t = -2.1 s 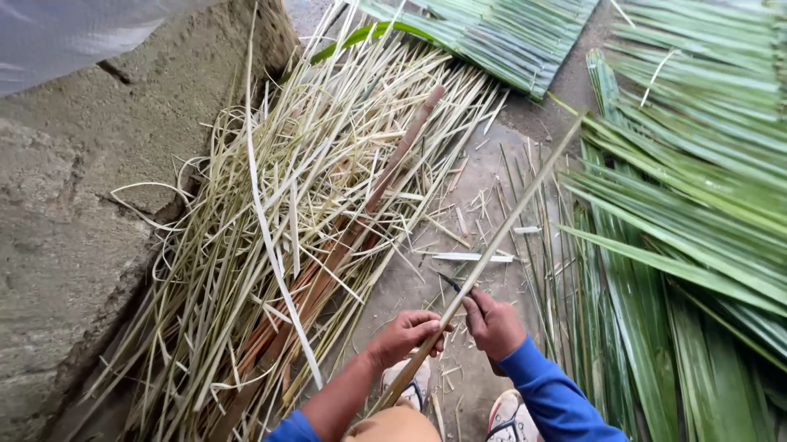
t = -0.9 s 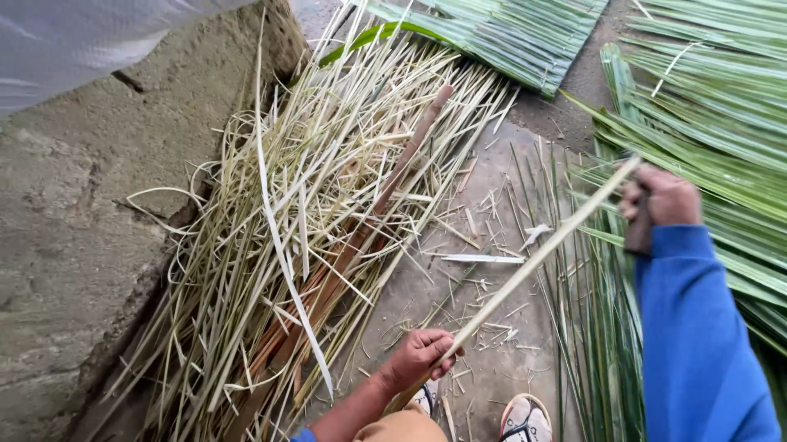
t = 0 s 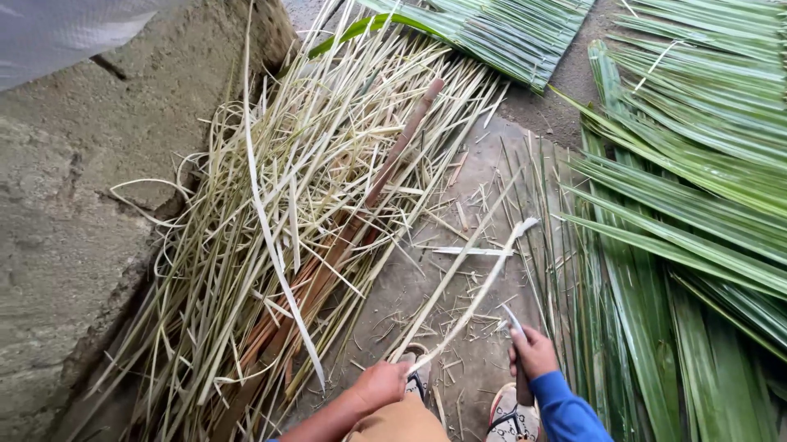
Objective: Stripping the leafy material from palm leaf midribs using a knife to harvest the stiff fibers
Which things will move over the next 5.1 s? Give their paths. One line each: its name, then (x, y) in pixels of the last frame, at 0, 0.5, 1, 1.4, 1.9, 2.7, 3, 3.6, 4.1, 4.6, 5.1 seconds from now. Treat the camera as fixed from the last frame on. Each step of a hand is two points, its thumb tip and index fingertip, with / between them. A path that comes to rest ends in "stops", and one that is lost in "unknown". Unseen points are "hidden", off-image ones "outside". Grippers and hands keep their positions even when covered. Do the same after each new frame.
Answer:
knife with dark wooden handle: (520, 354) (516, 367) (506, 373) (497, 383) (498, 388) (499, 388) (497, 392) (500, 389) (517, 337) (551, 303) (632, 243)
long green palm midrib with pale inner side: (449, 276) (449, 276) (449, 276) (449, 276) (449, 276) (449, 276) (449, 276) (449, 276) (467, 279) (512, 287) (530, 271)
long pale pith strip: (467, 313) (136, 199) (215, 213) stops
left hand: (396, 381)/(412, 373) (197, 188)/(158, 134) (415, 277)/(426, 255) (434, 280)/(434, 259) (454, 263)/(448, 237) (425, 264)/(430, 257) (420, 262)/(418, 257) (430, 283)/(423, 273) (446, 302)/(453, 304) (458, 332)/(464, 344) (458, 334)/(466, 344)
right hand: (511, 333)/(506, 331) (505, 351)/(500, 346) (496, 370)/(492, 366) (490, 382)/(490, 373) (492, 388)/(490, 381) (492, 389)/(492, 382) (493, 395)/(491, 386) (499, 386)/(491, 389) (509, 313)/(499, 313) (538, 275)/(522, 266) (614, 202)/(600, 200)

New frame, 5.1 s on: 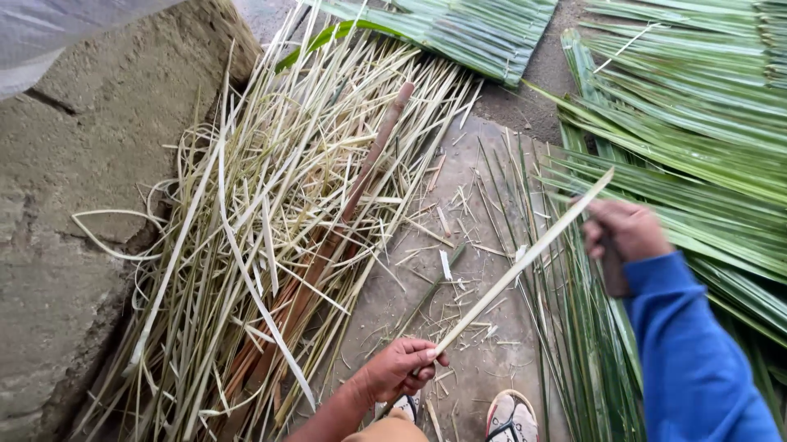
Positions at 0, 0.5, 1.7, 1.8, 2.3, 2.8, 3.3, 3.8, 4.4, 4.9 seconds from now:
knife with dark wooden handle: (609, 246) (690, 202) (497, 348) (498, 349) (540, 313) (537, 306) (540, 319) stops
long green palm midrib with pale inner side: (498, 289) (475, 289) (492, 279) (487, 280) (491, 279) (528, 287) (533, 291) stops
short flat white shaving: (445, 264) (445, 264) (445, 264) (445, 264) (445, 264) (445, 264) (462, 293) (479, 325) (483, 317) (468, 325)
thin pale shaving: hidden (704, 146) (487, 322) (484, 322) (500, 317) (482, 319) (482, 319) (495, 320) (488, 320) (483, 319)
left hand: (437, 353)/(445, 363) (428, 349)/(440, 352) (481, 324)/(473, 326) (481, 323)/(468, 325) (483, 328)/(485, 321) (470, 323)/(461, 284) (447, 271)/(450, 274) (456, 387)/(473, 339) (485, 355)/(503, 323) (463, 352)/(465, 344)
right hand: (587, 204)/(574, 202) (678, 165)/(664, 156) (479, 332)/(485, 298) (476, 337)/(482, 301) (528, 287)/(519, 281) (539, 295)/(512, 277) (536, 300)/(517, 296) (533, 295)/(513, 297) stops

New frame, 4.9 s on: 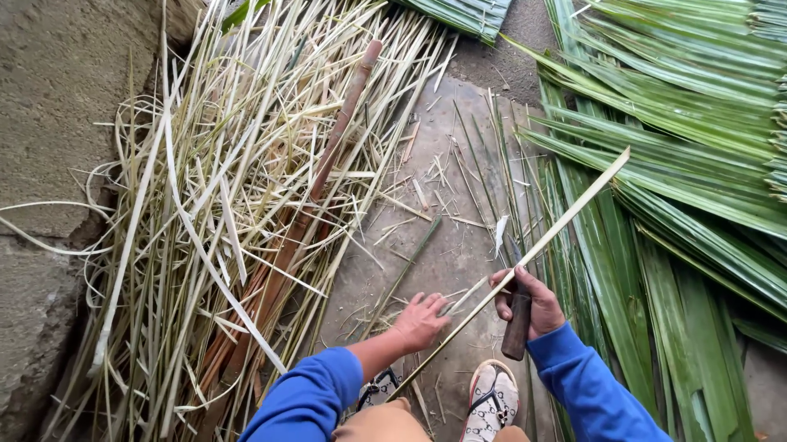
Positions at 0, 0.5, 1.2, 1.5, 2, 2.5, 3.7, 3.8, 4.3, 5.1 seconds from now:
knife with dark wooden handle: (519, 298) (515, 297) (516, 297) (513, 294) (495, 316) (485, 363) (587, 176) (590, 175) stops
long green palm midrib with pale inner side: (512, 275) (506, 275) (507, 279) (500, 279) (461, 273) (440, 271) (486, 275) stops
short flat white shaving: (449, 305) (436, 313) hidden hidden hidden hidden hidden hidden hidden hidden
left hand: (445, 330)/(447, 321) (426, 339)/(443, 318) (334, 226)/(304, 195) (482, 324)/(471, 286) (447, 295)/(461, 281) (445, 256)/(454, 254) (473, 293)/(476, 296) (477, 296)/(480, 302) (472, 294)/(475, 304) (466, 295)/(471, 305)
right hand: (520, 270)/(497, 278) (518, 266)/(491, 278) (521, 266)/(496, 276) (520, 261)/(492, 274) (509, 287)/(475, 299) (477, 345)/(469, 362) (597, 160)/(569, 172) (594, 161)/(575, 170) (586, 162)/(587, 170) (583, 161)/(581, 174)

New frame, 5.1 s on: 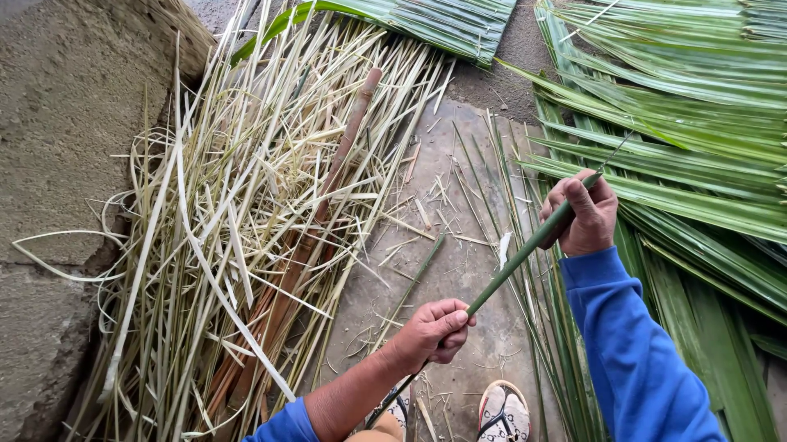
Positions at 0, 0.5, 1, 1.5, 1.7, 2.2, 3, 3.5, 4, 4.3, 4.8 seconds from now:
knife with dark wooden handle: (583, 192) (582, 194) (592, 190) (591, 190) (591, 189) (584, 194) (506, 244) (476, 277) (506, 237) (473, 272) (489, 246)
long green palm midrib with pale inner side: (484, 295) (484, 296) (487, 297) (485, 299) (485, 300) (479, 308) (461, 298) (454, 299) (473, 275) (475, 263) (491, 237)
left hand: (465, 315)/(470, 325) (466, 316)/(471, 326) (467, 320)/(470, 330) (464, 322)/(467, 331) (466, 322)/(468, 331) (464, 325)/(465, 334) (453, 315)/(456, 324) (447, 307)/(451, 311) (447, 321)/(447, 342) (452, 301)/(454, 319) (440, 318)/(441, 338)
right hand: (572, 182)/(573, 193) (570, 180)/(578, 194) (567, 181)/(577, 200) (566, 185)/(568, 204) (562, 190)/(570, 206) (549, 200)/(561, 210) (473, 261)/(503, 255) (455, 283)/(482, 293) (470, 247)/(497, 255) (449, 279)/(471, 294) (456, 262)/(485, 263)

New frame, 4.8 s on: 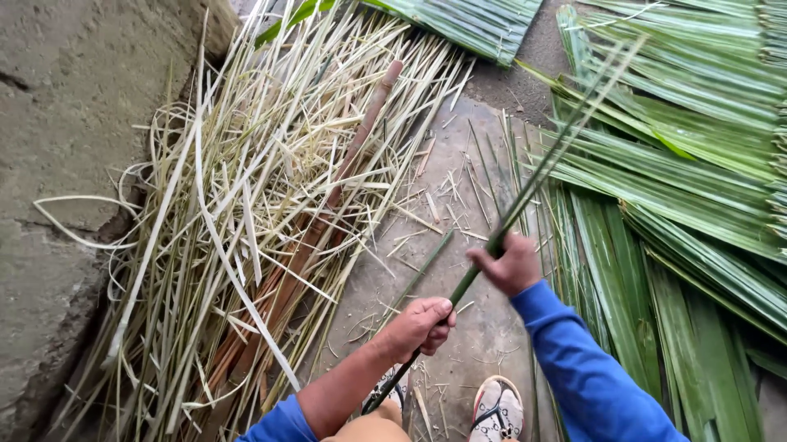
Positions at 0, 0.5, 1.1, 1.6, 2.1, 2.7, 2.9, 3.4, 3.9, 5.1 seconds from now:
knife with dark wooden handle: (500, 238) (505, 249) (498, 249) (525, 235) (475, 272) (507, 249) (479, 269) (479, 263) (514, 229) (512, 228)
long green palm midrib with pale inner side: (504, 228) (527, 219) (516, 216) (542, 211) (509, 219) (534, 216) (517, 213) (513, 215) (527, 206) (516, 204)
left hand: (449, 303)/(449, 323) (436, 323)/(446, 342) (448, 312)/(449, 331) (436, 332)/(440, 354) (452, 301)/(456, 322) (444, 333)/(440, 352) (445, 314)/(444, 335) (453, 314)/(449, 321) (436, 331)/(430, 353) (418, 325)/(416, 351)
right hand: (467, 251)/(495, 254) (477, 256)/(489, 260) (466, 253)/(492, 264) (504, 227)/(513, 248) (447, 282)/(468, 287) (479, 256)/(497, 258) (448, 281)/(477, 283) (452, 269)/(468, 275) (486, 228)/(505, 242) (521, 216)/(506, 232)

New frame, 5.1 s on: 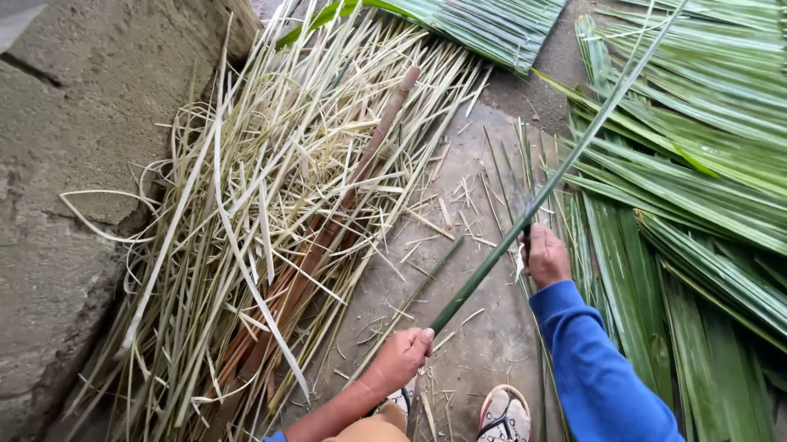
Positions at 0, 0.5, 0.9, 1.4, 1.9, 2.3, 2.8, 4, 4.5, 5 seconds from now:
knife with dark wooden handle: (526, 236) (515, 226) (500, 247) (498, 255) (463, 283) (471, 261) (496, 237) (472, 312) (474, 337) (465, 373)
long green palm midrib with pale inner side: (531, 212) (517, 216) (512, 220) (514, 225) (502, 222) (493, 215) (501, 212) (499, 218) (503, 230) (508, 242)
left hand: (430, 331)/(427, 356) (433, 325)/(428, 351) (431, 324)/(428, 353) (435, 321)/(435, 350) (434, 310)/(435, 335) (444, 296)/(449, 305) (399, 352)/(409, 373) (420, 339)/(431, 360) (438, 355)/(448, 377) (438, 367)/(452, 391)
right hand: (536, 224)/(521, 240) (521, 231)/(516, 237) (505, 252)/(502, 252) (502, 258)/(504, 277) (465, 288)/(474, 299) (475, 257)/(478, 281) (503, 231)/(505, 253) (467, 293)/(465, 327) (474, 321)/(471, 353) (467, 354)/(464, 389)

